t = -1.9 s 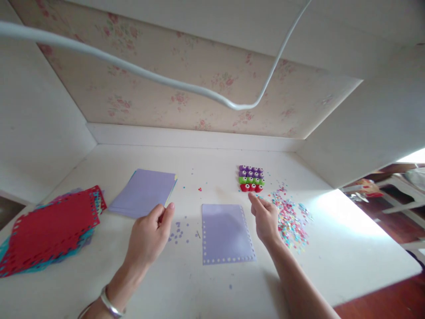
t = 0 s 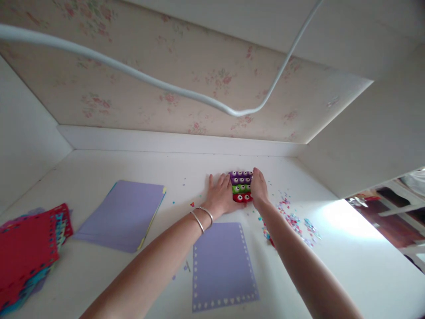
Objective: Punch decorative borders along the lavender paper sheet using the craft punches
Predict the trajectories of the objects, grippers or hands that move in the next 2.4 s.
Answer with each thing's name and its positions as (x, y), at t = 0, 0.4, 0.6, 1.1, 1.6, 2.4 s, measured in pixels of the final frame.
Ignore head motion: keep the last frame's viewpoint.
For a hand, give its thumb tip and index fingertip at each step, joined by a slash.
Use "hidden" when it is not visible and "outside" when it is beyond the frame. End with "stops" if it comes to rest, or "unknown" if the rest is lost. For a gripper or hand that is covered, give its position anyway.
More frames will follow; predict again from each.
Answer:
block of colorful craft punches: (242, 187) (217, 174) (204, 167) (196, 163) stops
left hand: (245, 202)/(234, 179) (223, 187)/(211, 167) (210, 180)/(200, 163) (192, 176)/(187, 164) (146, 301)/(149, 318) outside
right hand: (256, 170)/(251, 168) (226, 156)/(222, 156) (217, 151)/(213, 152) (210, 160)/(209, 154) (240, 281)/(241, 292) outside

